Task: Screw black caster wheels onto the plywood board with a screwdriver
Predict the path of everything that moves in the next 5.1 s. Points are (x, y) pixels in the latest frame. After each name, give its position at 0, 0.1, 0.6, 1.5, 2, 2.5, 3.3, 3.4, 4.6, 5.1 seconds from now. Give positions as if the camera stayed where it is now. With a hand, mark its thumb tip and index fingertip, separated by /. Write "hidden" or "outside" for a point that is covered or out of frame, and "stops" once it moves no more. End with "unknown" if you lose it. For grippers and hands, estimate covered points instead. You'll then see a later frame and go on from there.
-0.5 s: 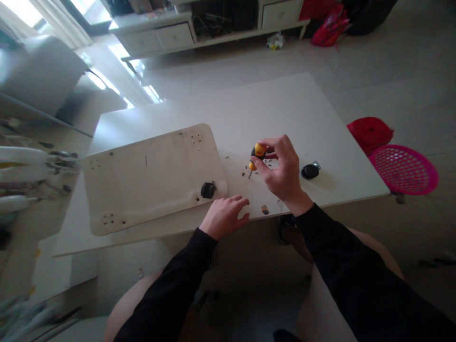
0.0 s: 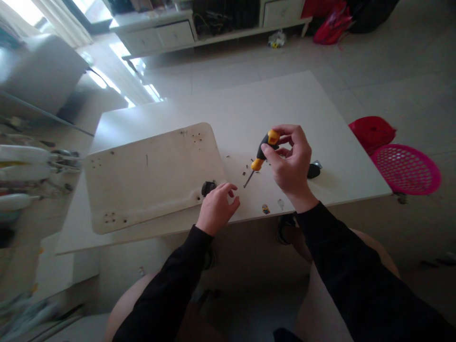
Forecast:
yellow and black screwdriver: (261, 155) (261, 155) (271, 150) (274, 151) (288, 147) (275, 145) (270, 147) (270, 148) hidden hidden
small dark screw: (244, 187) (244, 188) (236, 193) (231, 185) (244, 183) (228, 177) (222, 178) (221, 178) (215, 179) (218, 173)
left hand: (235, 198)/(238, 193) (234, 198)/(237, 193) (234, 197)/(236, 192) (230, 190)/(230, 184) (231, 186)/(229, 180) (225, 183)/(225, 177) (217, 181)/(219, 182) (217, 181)/(220, 182) (214, 181)/(218, 181) (195, 185)/(196, 183)
right hand: (265, 147)/(271, 133) (266, 146)/(272, 131) (281, 136)/(290, 123) (295, 129)/(308, 120) (305, 128)/(320, 120) (293, 130)/(305, 124) (287, 132)/(297, 130) (288, 132)/(297, 131) unknown

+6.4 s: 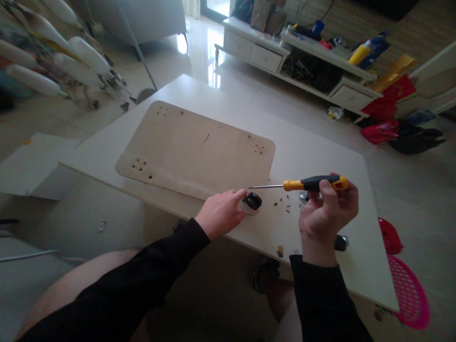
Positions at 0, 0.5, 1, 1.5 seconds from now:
yellow and black screwdriver: (301, 184) (281, 185) (275, 185) (268, 185)
small dark screw: (250, 187) (248, 191) (242, 192) (242, 193)
left hand: (239, 208)/(244, 199) (252, 270)/(251, 270) (251, 275)/(250, 275) (247, 297)/(255, 281)
right hand: (322, 181)/(335, 180) (288, 181)/(305, 172) (278, 182)/(295, 169) (265, 193)/(287, 172)

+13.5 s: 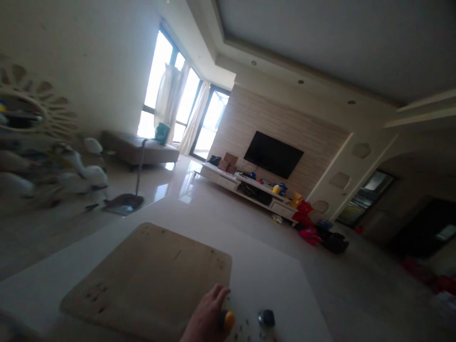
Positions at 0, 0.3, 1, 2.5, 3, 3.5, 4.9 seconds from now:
yellow and black screwdriver: (227, 322) (223, 318) (221, 303) (213, 306) (215, 303) (213, 307) (221, 300)
left hand: (220, 327)/(229, 294) (227, 320)/(231, 293) (213, 328)/(219, 295) (224, 313)/(226, 295) (224, 312)/(224, 300) (223, 311)/(224, 299) unknown

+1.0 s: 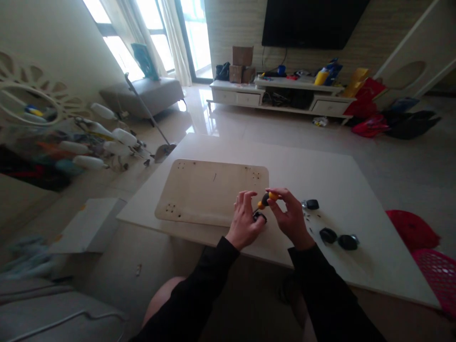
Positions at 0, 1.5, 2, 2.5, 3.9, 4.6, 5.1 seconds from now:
left hand: (260, 217)/(259, 197) (268, 207)/(267, 196) stops

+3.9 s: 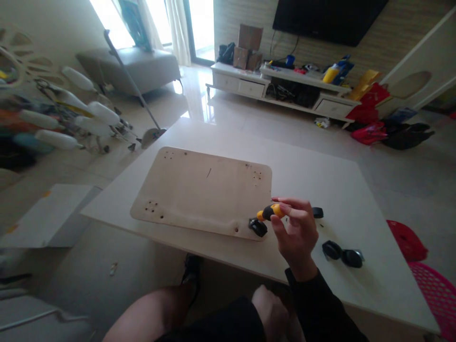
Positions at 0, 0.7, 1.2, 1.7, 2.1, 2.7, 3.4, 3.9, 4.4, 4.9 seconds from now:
right hand: (272, 218)/(277, 210) (281, 220)/(284, 214) (277, 218)/(281, 215) (276, 216)/(276, 205) (275, 216)/(277, 209) (274, 217)/(277, 210) (270, 217)/(281, 217) (267, 217)/(280, 219) (266, 216)/(277, 213) (272, 214)/(275, 207)

